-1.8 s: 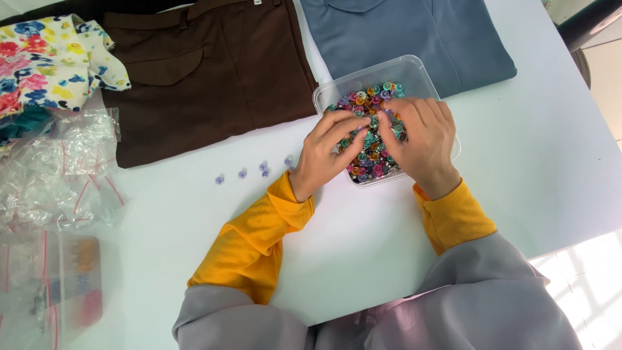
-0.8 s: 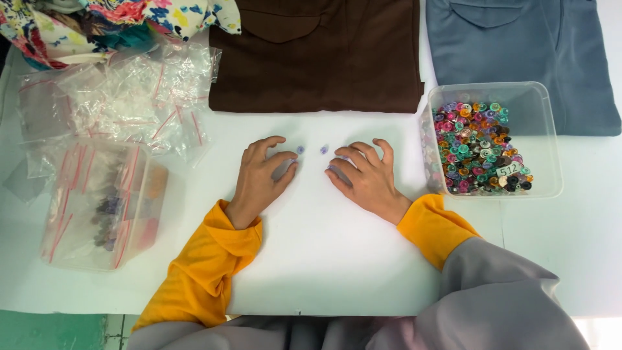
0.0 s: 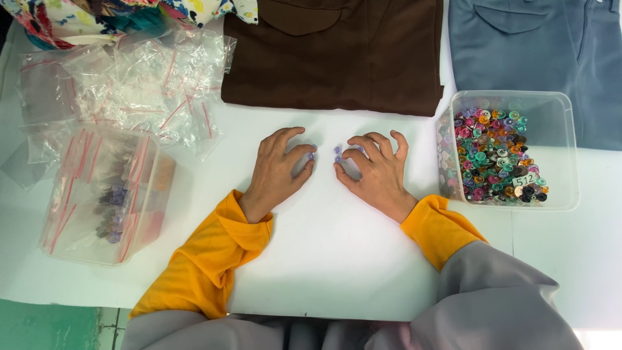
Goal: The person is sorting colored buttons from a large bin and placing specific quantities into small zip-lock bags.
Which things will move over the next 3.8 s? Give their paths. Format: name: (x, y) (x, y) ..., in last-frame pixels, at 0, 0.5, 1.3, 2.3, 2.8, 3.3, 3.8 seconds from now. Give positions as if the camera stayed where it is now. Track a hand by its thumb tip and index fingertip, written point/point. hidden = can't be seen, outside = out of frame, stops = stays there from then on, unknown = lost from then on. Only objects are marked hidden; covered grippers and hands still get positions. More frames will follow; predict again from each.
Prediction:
left hand: (310, 160)/(312, 152) (313, 163)/(314, 153) (470, 179)/(486, 141) (507, 131)/(531, 123) (526, 128)/(537, 125) (484, 159)/(500, 141) (469, 149)/(478, 141)
right hand: (336, 161)/(346, 157) (343, 161)/(350, 156) (489, 187)/(506, 128) (548, 145)/(540, 131) (550, 142)/(540, 133) (554, 145)/(538, 134) (519, 156)/(507, 136)

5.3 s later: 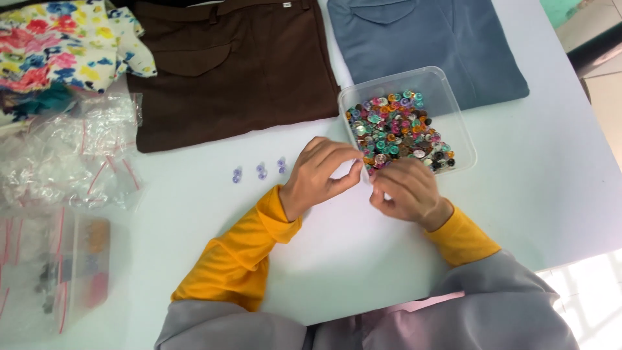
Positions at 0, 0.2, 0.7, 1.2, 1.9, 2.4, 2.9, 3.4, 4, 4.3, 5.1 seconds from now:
small clear zip-lock bag: hidden hidden hidden hidden (99, 194) (111, 200) (193, 184) (213, 171) (208, 180) (209, 179) (201, 193)
translucent purple button: (359, 161) (325, 165) (256, 172) (202, 178) (196, 179) (196, 179) hidden hidden hidden hidden hidden
left hand: (360, 162)/(364, 156) (277, 192)/(278, 189) (196, 180)/(195, 174) (201, 180)/(202, 172) (144, 220)/(130, 207) (142, 216)/(139, 210) (205, 210)/(205, 210) (191, 193)/(202, 198) (219, 185)/(191, 163) (202, 192)/(178, 164) (222, 187)/(207, 168)
right hand: (374, 185)/(372, 184) (313, 220)/(309, 219) (206, 197)/(204, 194) (207, 186)/(207, 183) (143, 212)/(112, 198) (148, 203)/(140, 201) (186, 201)/(191, 155) (248, 164)/(249, 143) (236, 175)/(244, 166) (239, 171)/(246, 170) (220, 195)/(214, 189)

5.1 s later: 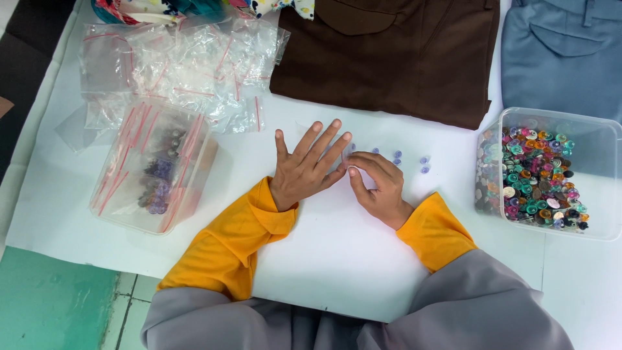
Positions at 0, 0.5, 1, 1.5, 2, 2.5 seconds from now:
small clear zip-lock bag: (336, 158) (334, 159) (326, 147) (283, 111) (313, 143) (324, 179)
bunch of purple buttons: (398, 157) (398, 157) (398, 157) (398, 157) (353, 144) (359, 159)
left hand: (346, 159)/(353, 137) (351, 163)/(349, 133) (342, 150)/(331, 122) (302, 120)/(273, 85) (308, 129)/(335, 113) (332, 163)/(354, 171)
right hand: (350, 168)/(345, 160) (353, 174)/(344, 163) (344, 175)/(341, 146) (329, 155)/(315, 143) (353, 133)/(348, 119) (352, 158)/(335, 154)

